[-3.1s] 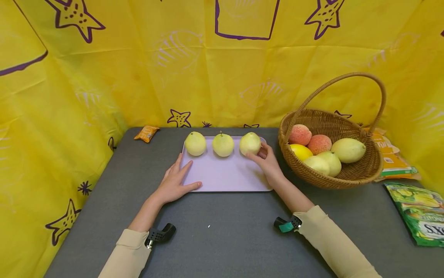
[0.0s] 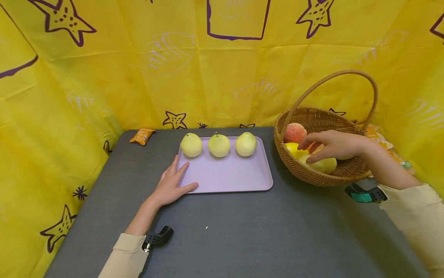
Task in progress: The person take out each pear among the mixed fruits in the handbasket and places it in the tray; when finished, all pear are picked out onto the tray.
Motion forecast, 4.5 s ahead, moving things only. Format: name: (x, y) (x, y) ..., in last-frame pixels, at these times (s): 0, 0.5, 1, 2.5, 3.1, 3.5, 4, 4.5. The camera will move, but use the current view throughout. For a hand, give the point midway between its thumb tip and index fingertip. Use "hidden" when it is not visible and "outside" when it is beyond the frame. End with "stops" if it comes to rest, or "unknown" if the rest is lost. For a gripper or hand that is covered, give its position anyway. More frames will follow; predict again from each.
pale yellow pear: (308, 161) (308, 161) (307, 162) (311, 151) (312, 145) (307, 143) (277, 148) (251, 164)
right hand: (303, 157) (305, 165) (306, 167) (310, 147) (316, 140) (312, 138) (281, 142) (252, 160)

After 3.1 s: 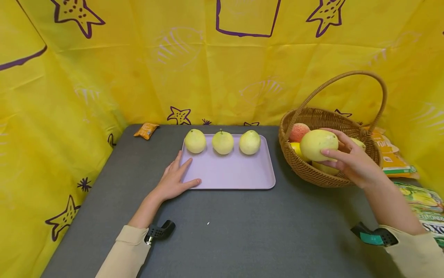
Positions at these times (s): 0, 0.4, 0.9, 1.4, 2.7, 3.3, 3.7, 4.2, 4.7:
pale yellow pear: (319, 145) (315, 143) (284, 147) (256, 162) (219, 174) (207, 172) (200, 170) (196, 170) (195, 171)
right hand: (322, 140) (318, 138) (287, 142) (257, 159) (216, 170) (204, 167) (199, 166) (193, 166) (192, 168)

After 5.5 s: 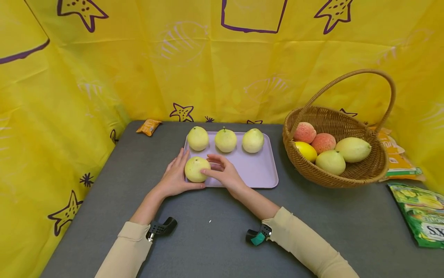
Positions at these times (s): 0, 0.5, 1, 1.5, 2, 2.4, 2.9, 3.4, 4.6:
right hand: (202, 164) (220, 166) (238, 171) (257, 176) (283, 173) (308, 158) (322, 152) (326, 154) (329, 162)

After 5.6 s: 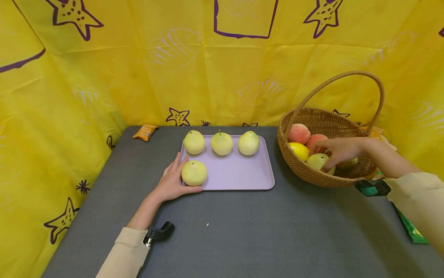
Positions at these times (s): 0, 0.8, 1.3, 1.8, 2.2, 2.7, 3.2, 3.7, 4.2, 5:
pale yellow pear: (321, 164) (319, 157) (317, 151) (316, 145) (304, 144) (277, 153) (257, 165) (245, 172) (236, 173) (227, 174)
right hand: (316, 164) (318, 155) (317, 147) (316, 139) (305, 138) (276, 146) (256, 161) (245, 168) (235, 169) (224, 169)

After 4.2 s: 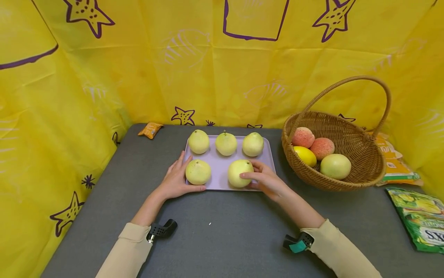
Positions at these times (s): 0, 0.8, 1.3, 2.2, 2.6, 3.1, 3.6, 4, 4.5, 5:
pale yellow pear: (241, 174) (231, 174) stops
right hand: (239, 170) (228, 169) (225, 171) (227, 174) (237, 177) (257, 180) (278, 180) (296, 173) (313, 159) (324, 151)

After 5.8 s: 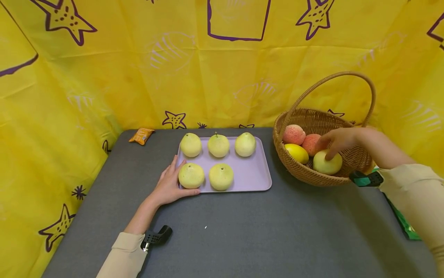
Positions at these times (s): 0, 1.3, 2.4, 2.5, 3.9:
pale yellow pear: (327, 162) (318, 157) (314, 142) (314, 140) (272, 154)
right hand: (321, 156) (318, 157) (314, 140) (314, 138) (271, 154)

